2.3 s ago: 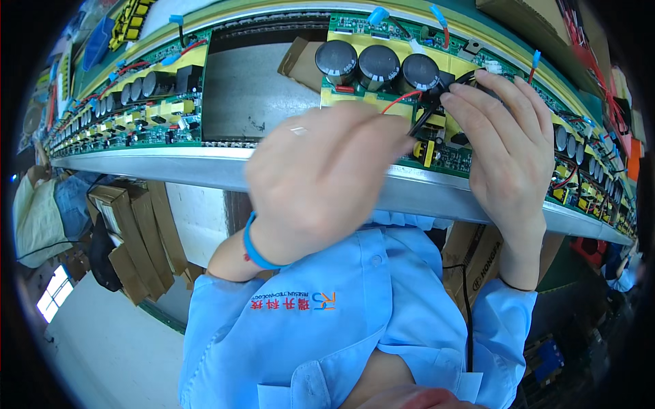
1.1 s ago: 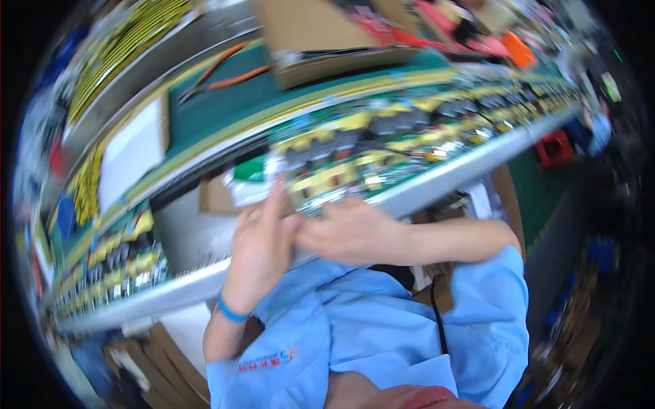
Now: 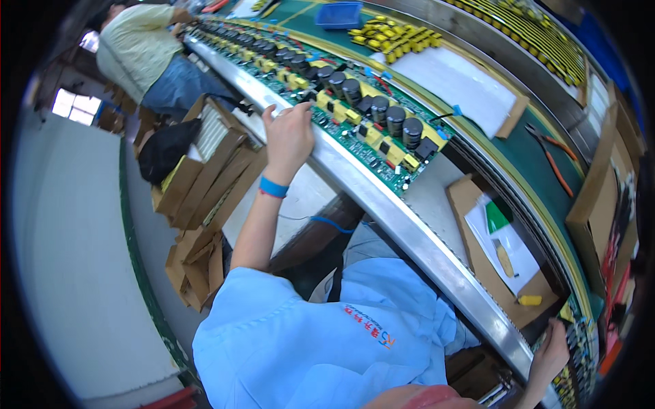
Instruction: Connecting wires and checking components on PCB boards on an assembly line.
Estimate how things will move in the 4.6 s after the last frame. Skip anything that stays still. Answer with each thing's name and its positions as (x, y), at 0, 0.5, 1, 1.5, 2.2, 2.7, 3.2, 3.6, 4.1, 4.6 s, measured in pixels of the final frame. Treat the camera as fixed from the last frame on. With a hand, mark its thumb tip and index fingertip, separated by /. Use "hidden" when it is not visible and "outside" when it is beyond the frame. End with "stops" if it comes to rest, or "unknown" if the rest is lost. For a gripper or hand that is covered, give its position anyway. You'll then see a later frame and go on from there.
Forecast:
green circuit board with capacitors: (573, 358) (561, 342) stops
green circuit board with capacitors: (370, 123) (477, 220) (510, 257) (510, 257) (510, 257) (510, 257) (506, 261) (502, 259) (509, 264) (509, 264)
black cable with white connector: hidden hidden hidden hidden (572, 345) (562, 342) (504, 311) (502, 315) (539, 341) (566, 373)
small yellow and black transformer: hidden hidden hidden hidden (524, 318) (530, 314) (516, 274) (500, 254) (519, 288) (519, 321)
left hand: (308, 114)/(310, 106) (390, 215)/(405, 203) (430, 84)/(447, 77) (404, 38)/(414, 33) (506, 317)/(540, 320) (517, 308)/(555, 311) (503, 275)/(545, 250) (488, 258)/(525, 220) (501, 287)/(546, 261) (508, 313)/(547, 318)
right hand: (553, 331)/(553, 323) (616, 247)/(621, 239) (622, 213)/(623, 216) unknown

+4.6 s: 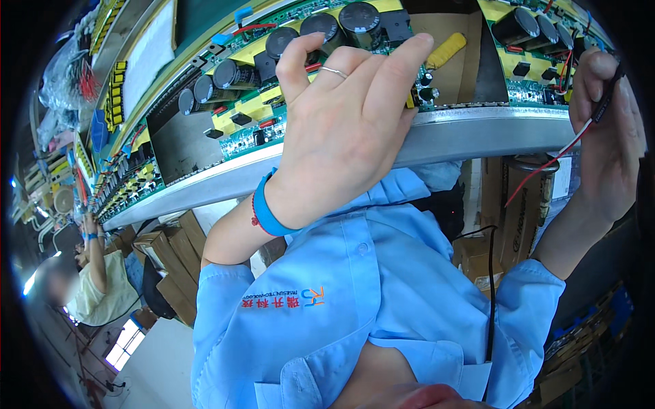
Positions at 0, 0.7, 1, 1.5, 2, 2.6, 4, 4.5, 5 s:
black cable with white connector: (609, 92) (538, 46) (440, 16) (315, 241) (348, 229) (350, 228) (300, 135) (299, 53) (316, 65)
left hand: (393, 105)/(435, 45) (421, 120)/(431, 91) (422, 140)/(419, 115) (331, 170)/(322, 167) (360, 163)/(362, 139) (365, 160)/(364, 137) (322, 154)/(314, 123) (327, 97)/(314, 85) (136, 62)/(128, 37)

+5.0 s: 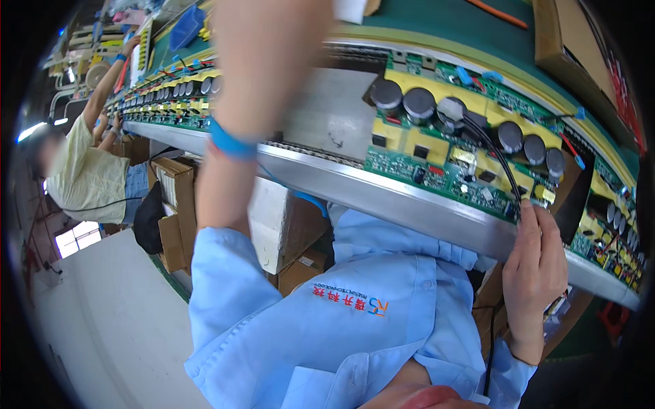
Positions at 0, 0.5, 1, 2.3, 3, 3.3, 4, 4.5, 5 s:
green circuit board with capacitors: (469, 143) (469, 143) (469, 143) (469, 143) (469, 143) (469, 143) (525, 162) (525, 169) (525, 169)
black cable with white connector: (496, 153) (485, 147) (490, 147) (488, 141) (549, 175) stops
black cable with white connector: hidden hidden hidden hidden hidden hidden hidden (624, 140) (553, 119)
small yellow and black transformer: hidden outside outside (434, 185) hidden hidden hidden hidden (509, 205)
left hand: outside outside (327, 23)/outside (408, 185)/(437, 165) (425, 194)/(453, 175) (440, 201)/(466, 180) (499, 217)/(523, 199) (561, 229)/(573, 203) (532, 211)/(538, 196)
right hand: (533, 226)/(531, 201) (545, 272)/(553, 257) (549, 235)/(554, 222) (555, 184)/(556, 181) (587, 197)/(590, 177) (619, 172)/(627, 153) unknown

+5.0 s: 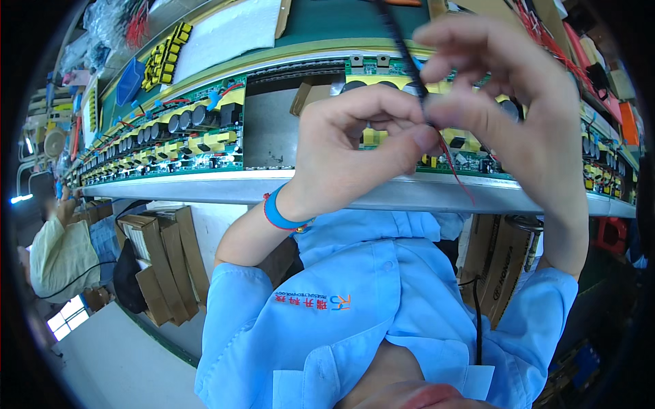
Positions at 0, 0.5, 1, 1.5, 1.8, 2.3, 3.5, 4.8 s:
black cable with white connector: (404, 51) (408, 286) (390, 269) (381, 269) (393, 268) (391, 272) (446, 234) (462, 209)
left hand: (425, 145)/(428, 129) (399, 204)/(416, 194) (382, 209)/(390, 187) (375, 201)/(381, 174) (373, 200)/(381, 174) (358, 207)/(354, 185) (393, 216)/(396, 196) (415, 211)/(411, 195)
right hand: (441, 110)/(426, 44) (446, 204)/(439, 179) (424, 194)/(419, 184) (417, 185)/(411, 174) (410, 178)/(404, 168) (401, 174)/(388, 165) (499, 190)/(490, 168) (440, 127)/(425, 115)

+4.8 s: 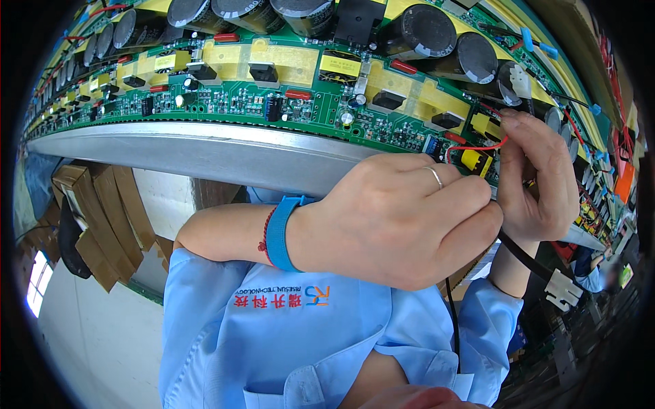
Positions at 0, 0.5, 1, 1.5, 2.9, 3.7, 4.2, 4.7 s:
green circuit board with capacitors: (496, 112) (496, 112) (496, 112) (496, 112) (492, 105) (518, 122) (533, 152) (559, 166)
green circuit board with capacitors: (189, 56) (189, 56) (189, 56) (189, 56) (198, 41) stops
black cable with white connector: (501, 235) (509, 239) (536, 181) (516, 106) (497, 120) (497, 120) hidden hidden
left hand: (463, 229)/(468, 213) (465, 238)/(472, 219) (478, 198)/(508, 163) (479, 153)/(518, 119) (331, 159)/(347, 144) (381, 195)/(407, 152) (420, 210)/(427, 187) (151, 134)/(144, 118)
right hand: (508, 131)/(510, 119) (506, 136)/(509, 123) (524, 137)/(533, 120) (534, 120)/(553, 121) (511, 149)/(511, 121) (484, 188)/(479, 157) (449, 176)/(434, 131) (506, 182)/(495, 157)

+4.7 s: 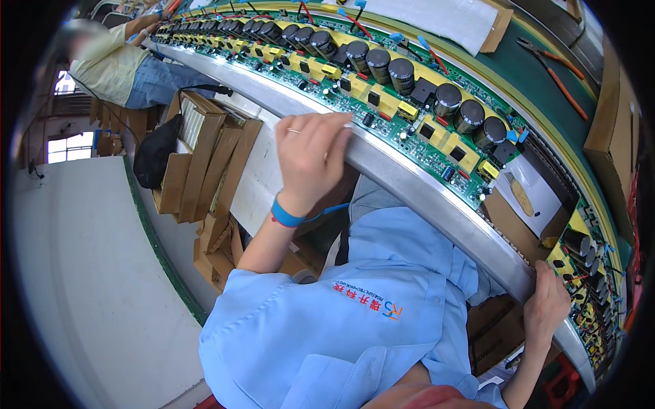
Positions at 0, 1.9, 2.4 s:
green circuit board with capacitors: (583, 276) (602, 298) (602, 298)
green circuit board with capacitors: (414, 107) (508, 169) (508, 169)
left hand: (349, 135)/(356, 122) outside (508, 239)/(544, 242)

